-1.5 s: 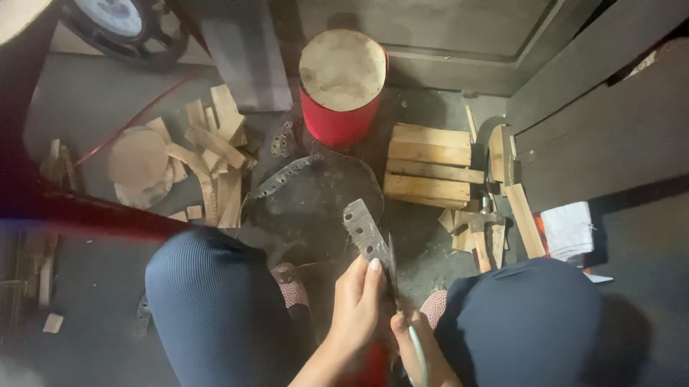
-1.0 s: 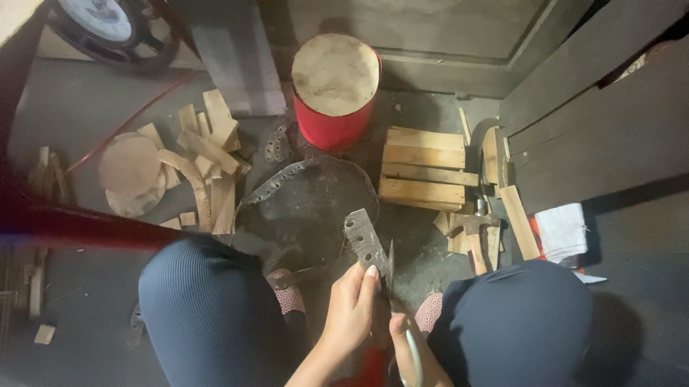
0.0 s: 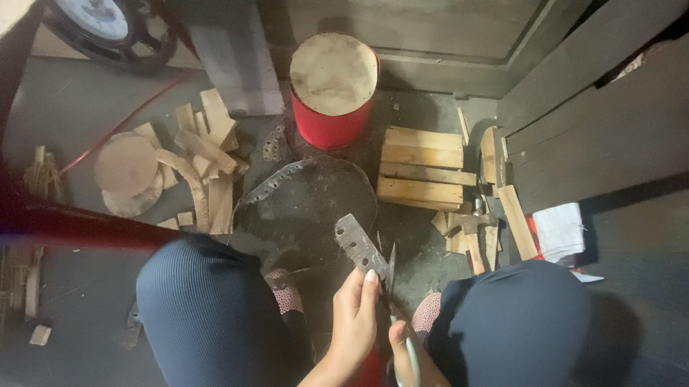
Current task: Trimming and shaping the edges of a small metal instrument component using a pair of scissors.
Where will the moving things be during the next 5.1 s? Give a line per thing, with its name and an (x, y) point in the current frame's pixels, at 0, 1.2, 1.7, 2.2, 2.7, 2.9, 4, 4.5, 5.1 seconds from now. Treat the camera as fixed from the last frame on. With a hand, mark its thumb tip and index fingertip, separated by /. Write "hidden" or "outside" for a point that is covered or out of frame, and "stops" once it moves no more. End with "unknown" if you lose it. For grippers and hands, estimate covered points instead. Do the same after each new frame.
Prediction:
perforated gray strip: (361, 246) (363, 239) (367, 242) (372, 246) (368, 247) (373, 251) (367, 256) (367, 263) (361, 262)
left hand: (371, 275)/(371, 299) (365, 270)/(354, 295) (369, 273)/(360, 296) (371, 276)/(361, 301) (368, 276)/(355, 300) (373, 279)/(364, 302) (366, 282)/(360, 304) (366, 288)/(361, 310) (353, 270)/(347, 298)
right hand: (396, 325)/(380, 294) (402, 334)/(373, 320) (408, 331)/(392, 313) (404, 336)/(364, 315) (405, 341)/(365, 322) (402, 330)/(368, 295) (392, 334)/(374, 320) (386, 330)/(361, 301) (390, 333)/(383, 345)

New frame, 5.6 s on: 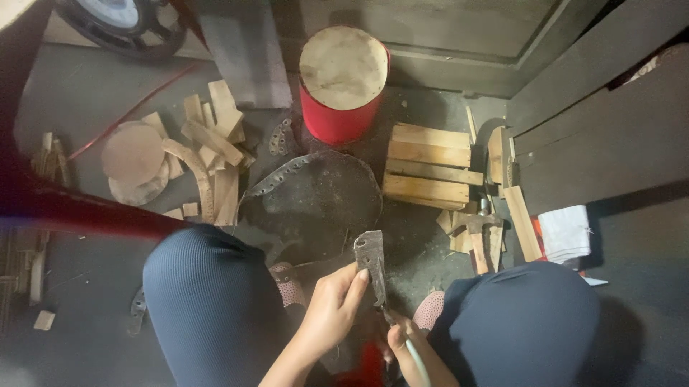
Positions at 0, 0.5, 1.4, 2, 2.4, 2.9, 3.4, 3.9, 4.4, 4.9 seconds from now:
left hand: (365, 272)/(352, 296) (362, 270)/(359, 296) (372, 280)/(365, 305) (363, 274)/(351, 301) (358, 266)/(348, 294) (368, 279)/(377, 315) (366, 268)/(353, 296) (370, 273)/(354, 299) (370, 273)/(360, 298) (372, 275)/(370, 301)
right hand: (395, 328)/(372, 332) (388, 328)/(366, 324) (392, 328)/(362, 291) (386, 328)/(372, 333) (390, 334)/(364, 324) (388, 323)/(371, 316) (393, 324)/(376, 330) (392, 318)/(390, 336) (389, 318)/(376, 330) (387, 321)/(392, 351)

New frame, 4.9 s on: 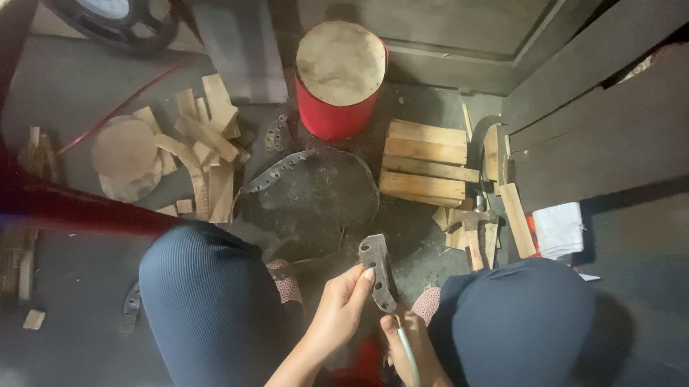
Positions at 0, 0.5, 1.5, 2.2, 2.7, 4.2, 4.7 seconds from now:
perforated gray strip: (380, 272) (372, 276) (382, 289) (378, 287) (379, 294) (378, 294) (372, 290)
left hand: (371, 272)/(368, 298) (358, 262)/(347, 290) (367, 276)/(361, 305) (356, 269)/(342, 299) (361, 273)/(353, 302) (361, 271)/(360, 298) (352, 265)/(344, 294)
right hand: (386, 317)/(390, 347) (375, 320)/(382, 338) (384, 320)/(379, 322) (383, 320)/(405, 331) (381, 327)/(372, 305) (372, 314)/(363, 311) (367, 314)/(380, 336)

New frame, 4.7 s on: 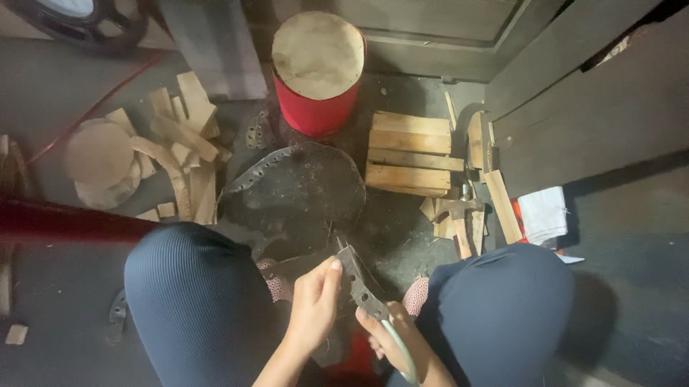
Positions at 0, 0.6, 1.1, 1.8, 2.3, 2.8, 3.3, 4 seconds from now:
perforated gray strip: (358, 286) (371, 295) (367, 292) (370, 295) (366, 290) (374, 298) stops
left hand: (337, 262)/(330, 292) (351, 273)/(359, 298) (347, 272)/(351, 297) (351, 274)/(353, 303) (339, 267)/(337, 302) (355, 273)/(349, 303) (351, 273)/(346, 302) (353, 275)/(342, 304)
right hand: (355, 310)/(369, 331) (361, 308)/(349, 285) (361, 310)/(353, 315) (375, 319)/(370, 326) (363, 312)/(358, 320) (370, 313)/(353, 294) (371, 315)/(371, 323) (372, 317)/(373, 325)

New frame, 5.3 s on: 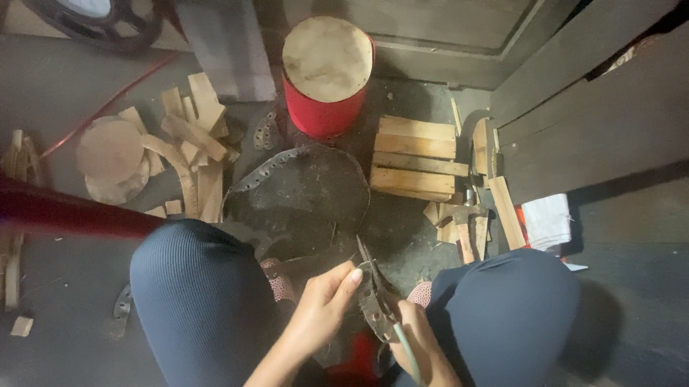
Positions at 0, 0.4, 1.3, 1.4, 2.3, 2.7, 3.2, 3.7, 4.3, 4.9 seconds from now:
perforated gray strip: (371, 304) (380, 293) (372, 273) (373, 273) (374, 265) (369, 260) (354, 272) (358, 274) (364, 285) (360, 282)
scissors with pale green handle: (388, 309) (393, 302) (398, 307) (398, 308) (401, 304) (406, 291) (394, 297) (395, 295) (399, 300) (400, 302)
left hand: (361, 274)/(345, 299) (372, 282)/(365, 307) (363, 285)/(340, 303) (363, 285)/(341, 302) (362, 272)/(334, 280) (347, 257)/(337, 266) (372, 256)/(369, 283) (375, 263)/(373, 287) (383, 272)/(371, 291) (383, 269)/(365, 292)
right hand: (371, 311)/(375, 322) (378, 296)/(370, 301) (383, 309)/(383, 296) (380, 305)/(374, 312) (384, 301)/(396, 320) (391, 294)/(394, 319) (382, 296)/(364, 289) (393, 297)/(386, 325) (401, 301)/(371, 278) (402, 303)/(376, 293)

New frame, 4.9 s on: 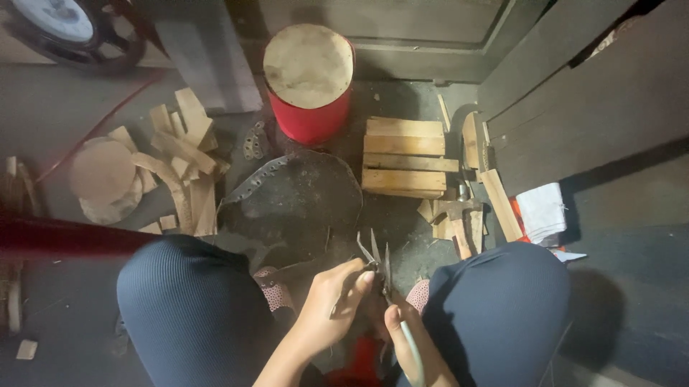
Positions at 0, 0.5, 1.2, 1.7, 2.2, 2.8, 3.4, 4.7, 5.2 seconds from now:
perforated gray strip: (348, 286) (334, 265) (336, 259) (336, 258) (335, 254) (347, 258) (341, 254) (350, 264) (338, 253)
scissors with pale green handle: (390, 303) (381, 301) (379, 299) (379, 301) (378, 303) (383, 304) (380, 304) (379, 304) (394, 289)
left hand: (369, 272)/(353, 295) (350, 260)/(354, 289) (339, 258)/(351, 276) (339, 257)/(346, 281) (340, 253)/(337, 287) (353, 257)/(339, 293) (345, 256)/(338, 282) (348, 262)/(336, 286) (340, 253)/(337, 280)
right hand: (390, 304)/(367, 296) (377, 302)/(382, 329) (377, 301)/(365, 316) (377, 302)/(382, 341) (374, 306)/(381, 336) (385, 305)/(383, 339) (377, 311)/(391, 335) (378, 309)/(383, 338) (390, 291)/(386, 323)

